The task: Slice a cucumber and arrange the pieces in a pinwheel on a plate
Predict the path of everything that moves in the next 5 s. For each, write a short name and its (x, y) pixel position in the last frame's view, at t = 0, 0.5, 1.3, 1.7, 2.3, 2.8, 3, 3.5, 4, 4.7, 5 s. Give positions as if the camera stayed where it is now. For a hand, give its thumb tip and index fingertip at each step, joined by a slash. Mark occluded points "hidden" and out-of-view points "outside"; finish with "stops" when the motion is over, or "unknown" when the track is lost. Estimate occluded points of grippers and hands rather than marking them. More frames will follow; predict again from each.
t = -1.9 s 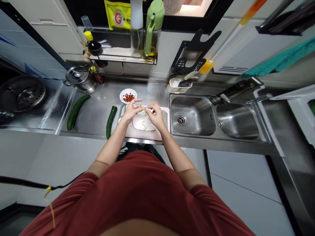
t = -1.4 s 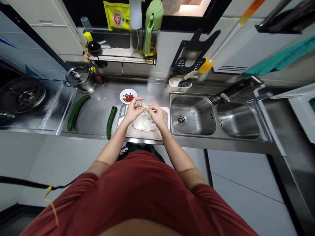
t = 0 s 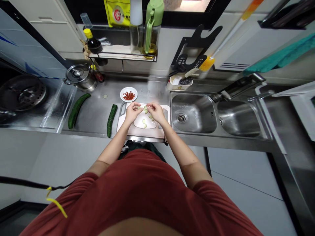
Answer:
thin cucumber slice: (144, 108) (144, 116) (144, 123) stops
left hand: (144, 109)/(140, 106) (143, 116)/(141, 114) (142, 124)/(142, 123) (142, 124)/(142, 123) (141, 122)/(142, 120) (142, 125)/(146, 124) (142, 125)/(146, 124) (142, 126)/(145, 125) (142, 126)/(146, 125) (135, 117)/(138, 114) (128, 113)/(126, 111)
right hand: (148, 107)/(146, 107) (149, 114)/(147, 113) (148, 121)/(146, 121) (148, 122)/(147, 122) (151, 121)/(149, 120) (150, 123)/(149, 122) stops

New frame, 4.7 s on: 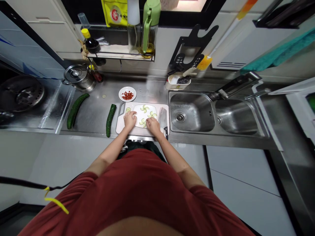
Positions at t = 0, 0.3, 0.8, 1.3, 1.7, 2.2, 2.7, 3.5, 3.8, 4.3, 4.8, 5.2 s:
thin cucumber slice: (128, 110) (128, 110) (128, 110) (129, 109) (142, 108) (143, 107) (144, 108) (143, 106) (143, 105) (143, 105) (138, 111) (137, 113)
left hand: (134, 117)/(136, 114) (126, 113)/(125, 110) (127, 113)/(126, 111) (128, 109)/(128, 108) (140, 107)/(138, 104) (144, 108)/(142, 104) (143, 103)/(145, 106) (144, 106)/(142, 98) (144, 106)/(142, 97) (143, 106)/(141, 97) (138, 111)/(138, 104) (136, 113)/(137, 107)
right hand: (147, 122)/(146, 121) (148, 123)/(147, 122) (149, 124)/(147, 123) (149, 121)/(147, 120) (147, 109)/(146, 107) (145, 108)/(145, 109) (147, 106)/(145, 106) (146, 106)/(145, 108) (146, 106)/(145, 108) (145, 107)/(144, 108) (141, 113)/(140, 114) (140, 114)/(139, 116)

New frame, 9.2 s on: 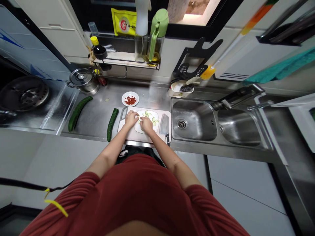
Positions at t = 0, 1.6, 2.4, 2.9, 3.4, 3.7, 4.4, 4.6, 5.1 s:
thin cucumber slice: hidden (130, 113) (146, 108) (146, 109) (147, 108) (147, 109) (144, 109) stops
left hand: (137, 117)/(138, 115) (130, 112)/(129, 111) (145, 108)/(141, 102) (146, 109)/(142, 103) (143, 105)/(151, 117) (145, 105)/(152, 114) (147, 111)/(144, 112) stops
right hand: (142, 121)/(140, 119) (150, 125)/(147, 123) (149, 104)/(148, 104) (146, 106)/(146, 108) (150, 103)/(149, 105) (150, 105)/(150, 107) (148, 107)/(149, 109) stops

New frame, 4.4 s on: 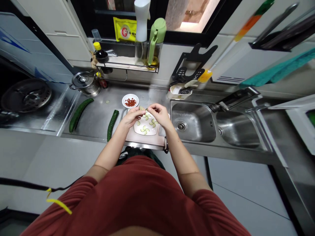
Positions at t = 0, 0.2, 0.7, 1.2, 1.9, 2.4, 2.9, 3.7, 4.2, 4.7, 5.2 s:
thin cucumber slice: (144, 110) (144, 110) (144, 110) (144, 111) (139, 118) (139, 120) stops
left hand: (146, 111)/(143, 112) (147, 112)/(144, 112) (147, 111)/(144, 111) (145, 112)/(142, 112) (137, 118)/(137, 117) (135, 120)/(135, 120) (134, 121)/(134, 121) (134, 121)/(134, 121) (138, 121)/(137, 121) (138, 121)/(136, 119) (138, 121)/(134, 117)
right hand: (148, 108)/(148, 110) (147, 109)/(149, 110) (147, 107)/(150, 111) (146, 109)/(148, 111) (142, 116)/(143, 117) (141, 119)/(140, 119) (141, 119)/(140, 120) stops

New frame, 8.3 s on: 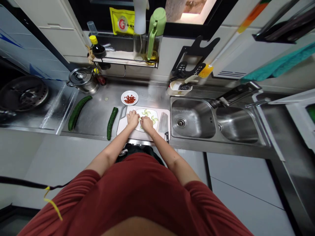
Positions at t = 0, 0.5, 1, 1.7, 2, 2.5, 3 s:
small red chili piece: hidden hidden hidden hidden hidden (126, 100) (145, 110)
left hand: (138, 117)/(139, 118) (138, 118)/(139, 118) (135, 112)/(136, 112) (127, 100)/(128, 100) (126, 99)/(127, 100) (127, 100)/(127, 100) (144, 110)/(145, 110)
right hand: (141, 120)/(141, 120) (142, 122)/(141, 120) (150, 121)/(148, 119) (154, 122)/(152, 121) (155, 123)/(153, 121) (153, 121)/(151, 120) (151, 114)/(150, 114)

